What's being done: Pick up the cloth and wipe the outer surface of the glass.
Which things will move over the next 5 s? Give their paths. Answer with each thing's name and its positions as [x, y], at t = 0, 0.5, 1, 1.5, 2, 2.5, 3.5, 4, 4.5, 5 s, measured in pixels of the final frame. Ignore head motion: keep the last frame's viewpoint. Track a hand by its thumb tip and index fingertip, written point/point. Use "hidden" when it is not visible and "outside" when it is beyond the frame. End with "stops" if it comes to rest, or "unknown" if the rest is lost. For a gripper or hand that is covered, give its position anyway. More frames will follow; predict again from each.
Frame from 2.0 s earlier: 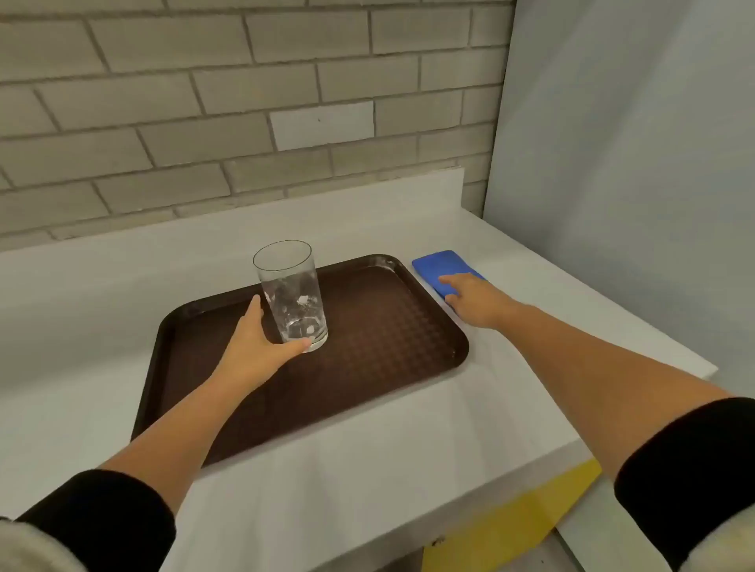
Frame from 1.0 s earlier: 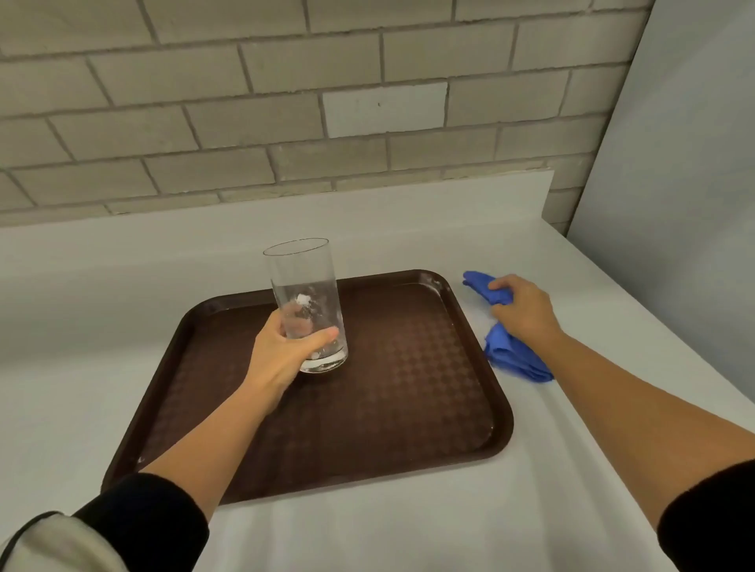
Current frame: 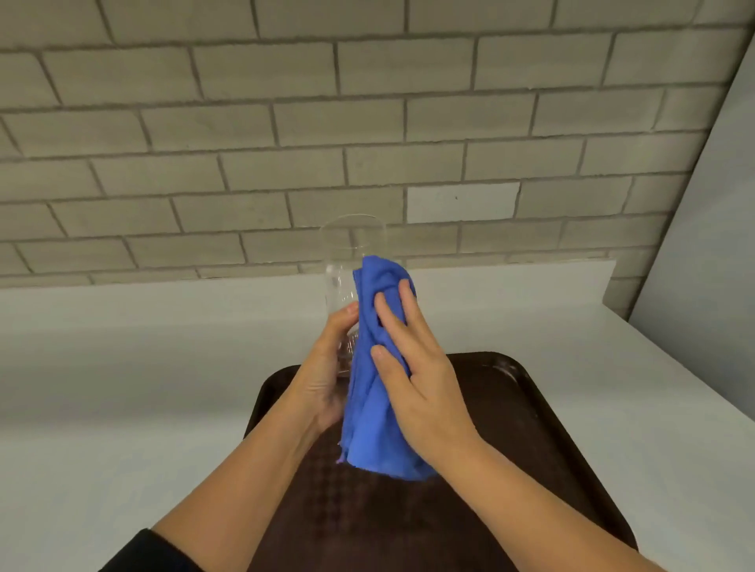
clear drinking glass: [350, 289] [372, 267] [428, 253] [371, 247] [353, 243] [356, 245] [363, 239] [334, 227] [335, 257] [359, 262]
blue cloth: [375, 372] [396, 324] [410, 339] [389, 336] [387, 275] [392, 277] [375, 329] [377, 228] [359, 255] [372, 363]
left hand: [367, 311]/[400, 320] [384, 289]/[412, 289] [435, 274]/[406, 257] [398, 260]/[356, 246] [364, 257]/[394, 261] [361, 263]/[381, 265] [400, 250]/[327, 217] [355, 249]/[372, 234] [358, 280]/[376, 264] [378, 290]/[358, 256]
right hand: [366, 340]/[373, 288] [402, 262]/[401, 238] [445, 282]/[401, 283] [402, 282]/[407, 243] [379, 237]/[389, 181] [392, 224]/[396, 189] [383, 279]/[391, 238] [349, 173]/[364, 120] [345, 224]/[353, 165] [388, 292]/[363, 286]

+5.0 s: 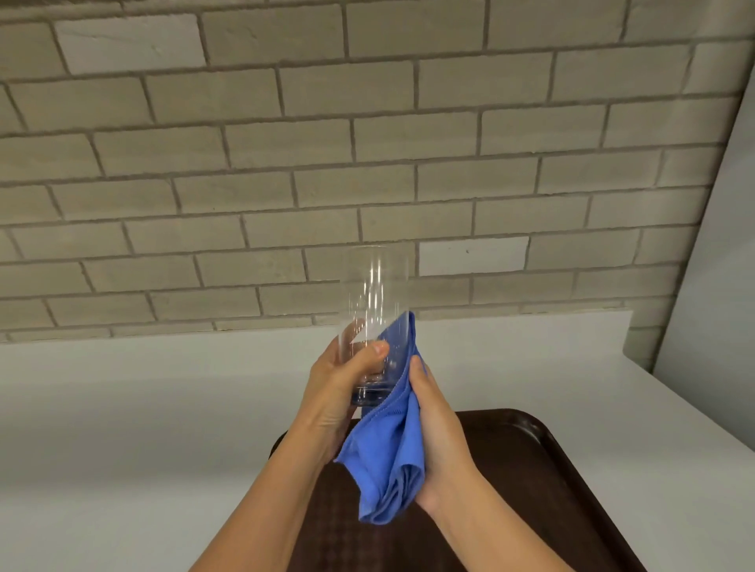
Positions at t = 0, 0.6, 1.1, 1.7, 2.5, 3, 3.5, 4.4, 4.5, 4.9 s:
clear drinking glass: [376, 324] [376, 306] [353, 323] [355, 325] [403, 325] [387, 297] [386, 310] [363, 345] [372, 338] [349, 333]
blue cloth: [390, 430] [391, 414] [384, 307] [376, 310] [405, 442] [402, 411] [423, 299] [391, 342] [404, 312] [389, 416]
left hand: [396, 355]/[375, 317] [393, 315]/[355, 290] [353, 315]/[400, 320] [351, 314]/[396, 319] [402, 328]/[407, 324] [433, 304]/[353, 261] [399, 305]/[427, 293] [385, 325]/[413, 325] [369, 321]/[403, 316] [352, 320]/[394, 322]
right hand: [406, 357]/[380, 347] [401, 360]/[411, 322] [370, 257]/[374, 208] [366, 270]/[365, 222] [413, 355]/[378, 356] [424, 335]/[406, 309] [414, 249]/[423, 200] [378, 294]/[395, 227] [390, 252]/[391, 214] [384, 373]/[395, 312]

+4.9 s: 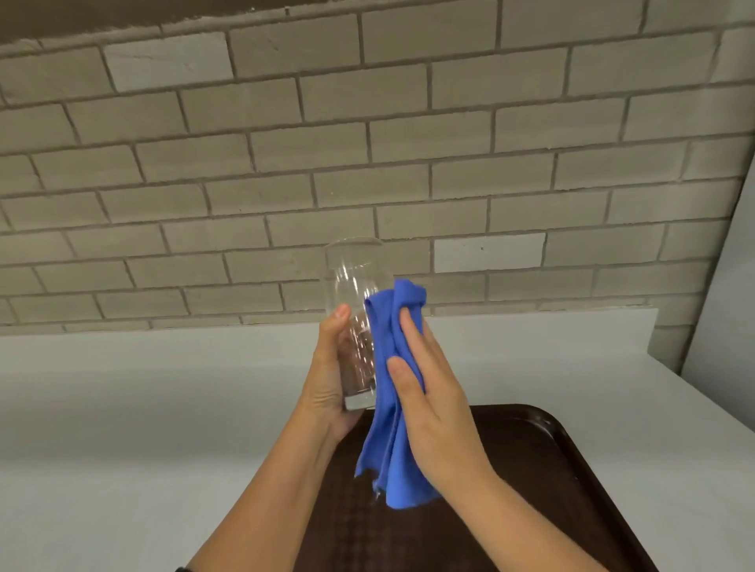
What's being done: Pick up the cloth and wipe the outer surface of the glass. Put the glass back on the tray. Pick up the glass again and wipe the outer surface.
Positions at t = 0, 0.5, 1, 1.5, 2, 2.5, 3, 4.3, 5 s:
clear drinking glass: [357, 322] [352, 319] [384, 331] [378, 324] [388, 349] [379, 311] [410, 422] [415, 440] [421, 435]
blue cloth: [389, 395] [390, 403] [424, 355] [407, 428] [397, 314] [417, 435] [619, 466] [660, 522] [454, 460]
left hand: [359, 310]/[401, 314] [354, 303]/[394, 311] [390, 318]/[406, 317] [395, 323]/[383, 302] [400, 327]/[419, 322] [395, 300]/[372, 284] [436, 439]/[397, 397] [359, 447]/[337, 414] [447, 456]/[428, 433]
right hand: [385, 356]/[396, 301] [386, 354]/[398, 306] [415, 297]/[401, 275] [418, 374]/[414, 336] [386, 276]/[392, 229] [424, 362]/[401, 351] [632, 394]/[616, 394] [672, 439]/[652, 445] [446, 427]/[437, 390]

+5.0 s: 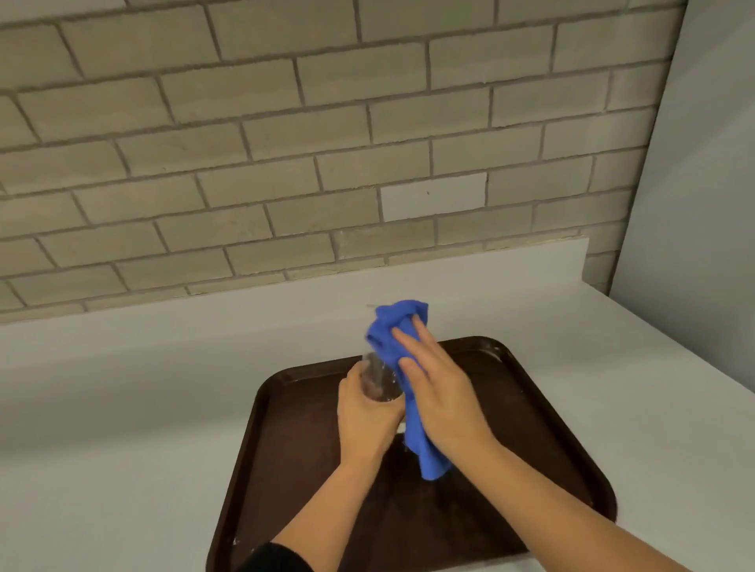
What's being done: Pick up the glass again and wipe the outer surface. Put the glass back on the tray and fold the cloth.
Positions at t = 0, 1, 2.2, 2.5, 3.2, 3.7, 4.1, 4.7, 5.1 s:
clear drinking glass: [380, 372] [416, 301] [355, 285] [365, 289] [354, 280] [365, 354] [379, 379] stops
blue cloth: [407, 383] [432, 380] [387, 346] [380, 355] [393, 335] [495, 334] [525, 319] [461, 344] [542, 320]
left hand: [405, 386]/[386, 369] [431, 317]/[395, 288] [355, 268]/[363, 279] [363, 271]/[336, 264] [380, 274]/[346, 263] [391, 354]/[345, 325] [407, 390]/[362, 353] [507, 275]/[489, 273] [533, 248]/[550, 241]
right hand: [399, 356]/[387, 322] [430, 313]/[403, 317] [380, 279]/[375, 264] [383, 294]/[396, 264] [394, 268]/[368, 277] [523, 282]/[492, 294] [557, 265]/[526, 271] [462, 303]/[458, 263] [578, 262]/[552, 242]

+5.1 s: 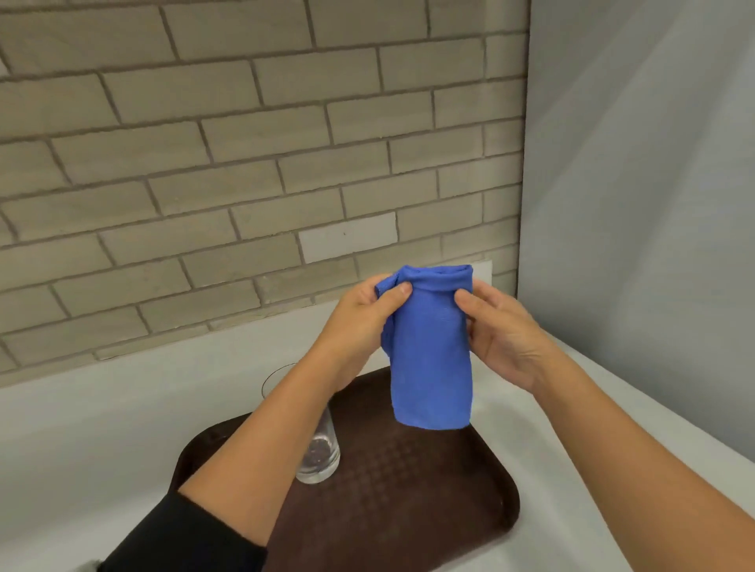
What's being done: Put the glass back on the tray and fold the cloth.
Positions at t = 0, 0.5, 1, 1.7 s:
blue cloth: [428, 346] [512, 360] [545, 401] [498, 411]
left hand: [411, 284]/[427, 276] [461, 306]/[463, 311] [491, 346]/[495, 337] [446, 359]/[446, 362]
right hand: [445, 294]/[432, 277] [499, 304]/[528, 291] [540, 340]/[533, 327] [483, 363]/[483, 358]

